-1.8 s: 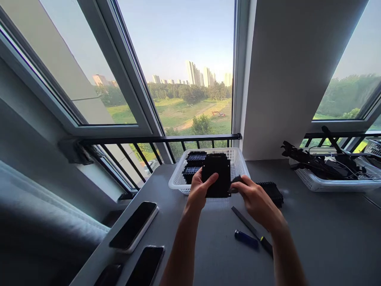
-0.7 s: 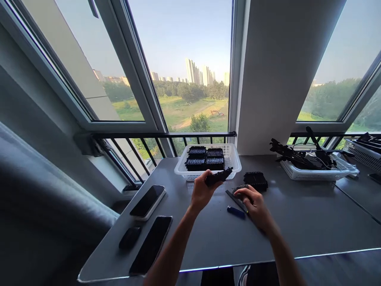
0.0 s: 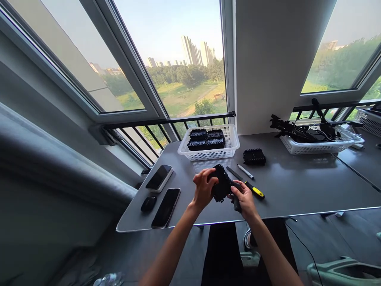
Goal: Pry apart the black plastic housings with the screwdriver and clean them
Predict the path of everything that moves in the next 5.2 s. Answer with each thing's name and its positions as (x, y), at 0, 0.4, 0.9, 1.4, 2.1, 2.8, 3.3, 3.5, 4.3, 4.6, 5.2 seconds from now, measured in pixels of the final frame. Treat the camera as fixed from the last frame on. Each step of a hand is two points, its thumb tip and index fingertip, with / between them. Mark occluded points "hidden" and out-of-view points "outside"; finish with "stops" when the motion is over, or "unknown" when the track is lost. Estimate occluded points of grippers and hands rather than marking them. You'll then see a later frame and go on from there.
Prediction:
black plastic housing: (220, 183) (219, 188) (223, 185) (224, 182) (222, 185) (224, 183) (225, 185) (228, 186) (220, 184) (221, 186) (226, 185)
grey cleaning cloth: (236, 197) (237, 203) (236, 202) (227, 203) (230, 196) (223, 191) (229, 182) (226, 180) (226, 192) (230, 173) (220, 188)
left hand: (217, 183)/(216, 181) (204, 188)/(223, 184) (209, 185)/(226, 181) (211, 183)/(229, 181) (209, 182)/(226, 179) (208, 179)/(228, 179) (211, 181)/(229, 179) (214, 181)/(231, 178) (207, 180)/(226, 178) (211, 180)/(226, 176) (212, 181)/(228, 180)
right hand: (232, 186)/(233, 183) (232, 195)/(233, 190) (234, 203)/(229, 198) (226, 204)/(220, 201) (228, 200)/(223, 191) (224, 202)/(217, 188) (231, 192)/(224, 177) (227, 191)/(219, 178) (228, 198)/(221, 191) (231, 188)/(225, 174) (219, 187)/(214, 173)

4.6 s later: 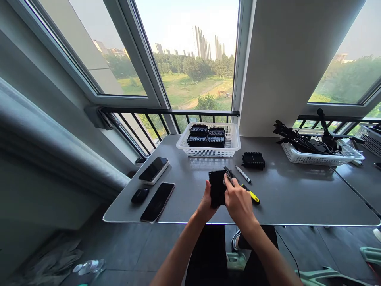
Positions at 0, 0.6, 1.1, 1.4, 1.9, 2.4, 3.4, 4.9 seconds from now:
black plastic housing: (218, 188) (223, 187) (225, 187) (222, 190) (219, 185) (221, 186) (205, 170) (218, 139)
grey cleaning cloth: (229, 176) (218, 190) (219, 198) (228, 193) (216, 201) (220, 204) (222, 196) (226, 199)
white marker pen: (243, 175) (243, 175) (243, 175) (243, 175) (243, 175) (243, 175) (243, 175) (229, 140)
left hand: (208, 180)/(225, 178) (210, 181)/(226, 182) (213, 183)/(226, 193) (213, 183)/(228, 185) (206, 178)/(225, 179) (208, 178)/(227, 182) (193, 163)/(213, 161) (207, 133)/(223, 134)
right hand: (228, 191)/(224, 175) (217, 189)/(213, 174) (220, 195)/(215, 181) (228, 191)/(223, 176) (218, 211)/(209, 198) (224, 210)/(214, 205) (228, 200)/(221, 190) (222, 143)/(223, 149)

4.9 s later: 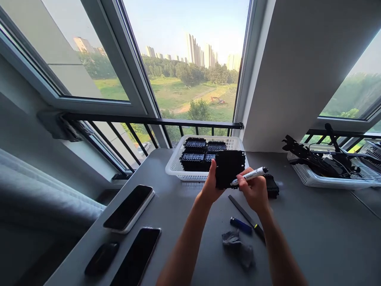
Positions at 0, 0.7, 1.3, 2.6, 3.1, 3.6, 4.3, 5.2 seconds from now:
black plastic housing: (230, 168) (227, 166) (229, 167) (233, 172) (222, 207) (224, 221) (216, 141) (218, 145)
white marker pen: (250, 176) (257, 171) (254, 179) (285, 182) (261, 208) (263, 224) stops
left hand: (214, 159)/(236, 160) (210, 157)/(235, 157) (213, 158)/(234, 159) (219, 160)/(240, 163) (210, 193)/(227, 193) (219, 201)/(233, 210) unknown
right hand: (237, 176)/(239, 185) (245, 173)/(244, 180) (239, 174)/(239, 174) (268, 185)/(272, 174) (267, 221)/(257, 203) (256, 212)/(248, 199) (224, 141)/(225, 141) (256, 166)/(251, 163)

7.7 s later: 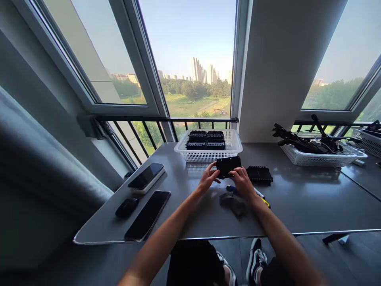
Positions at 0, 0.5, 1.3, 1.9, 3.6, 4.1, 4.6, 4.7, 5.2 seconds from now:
black plastic housing: (229, 167) (219, 163) (219, 163) (225, 165) stops
blue lighter: (232, 189) (231, 188) (239, 157) (241, 166) (245, 165) stops
left hand: (220, 169)/(219, 162) (211, 167)/(210, 164) (212, 168)/(210, 164) (215, 170)/(214, 166) unknown
right hand: (233, 177)/(229, 173) (229, 188)/(229, 185) (237, 160)/(235, 157) (236, 166)/(235, 170) (239, 165)/(238, 167) (239, 166)/(238, 167) (239, 165)/(238, 166) (239, 165)/(239, 166) (241, 165)/(241, 166)

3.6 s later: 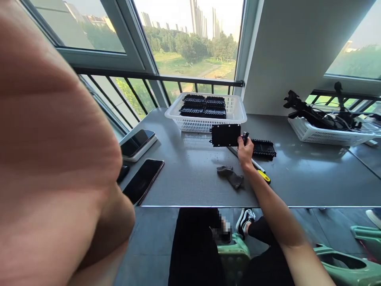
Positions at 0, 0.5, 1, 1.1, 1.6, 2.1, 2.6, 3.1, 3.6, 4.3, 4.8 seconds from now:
black plastic housing: (226, 135) (225, 136) (225, 137) (225, 137) (224, 138) (225, 138) (230, 142) (232, 144) (228, 141) (226, 140) (231, 142)
blue lighter: (245, 137) (245, 138) (245, 139) (245, 139) (247, 138) (225, 151) (222, 155) (224, 155) (230, 150) (237, 148) (225, 154)
right hand: (239, 137)/(237, 139) (239, 138)/(237, 140) (239, 137)/(237, 138) (239, 137)/(238, 138) (241, 137)/(241, 138) (220, 142)/(218, 149) (222, 147)/(222, 155) (224, 148)/(224, 153) (231, 144)/(231, 149) (239, 141)/(238, 147) (225, 146)/(224, 153)

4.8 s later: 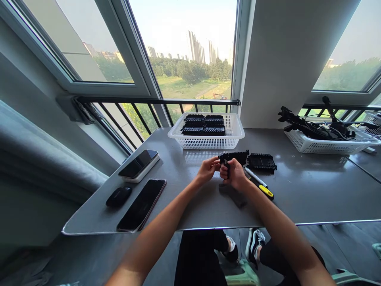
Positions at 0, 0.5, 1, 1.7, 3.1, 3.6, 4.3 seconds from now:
black plastic housing: (233, 157) (222, 148) (226, 157) (223, 156) (228, 157) (229, 156) (218, 150)
blue lighter: (228, 170) (235, 160) (245, 157) (232, 164) (234, 165) (229, 166) (236, 159)
left hand: (222, 165)/(224, 161) (215, 157)/(209, 148) (223, 163)/(216, 157) (219, 161)/(217, 157) (221, 165)/(221, 160) (222, 165)/(221, 161) (216, 158)/(206, 149)
right hand: (227, 162)/(227, 168) (225, 159)/(233, 164) (235, 155)/(240, 159) (231, 156)/(230, 163) (236, 157)/(234, 163) (229, 158)/(228, 166) (224, 160)/(232, 160)

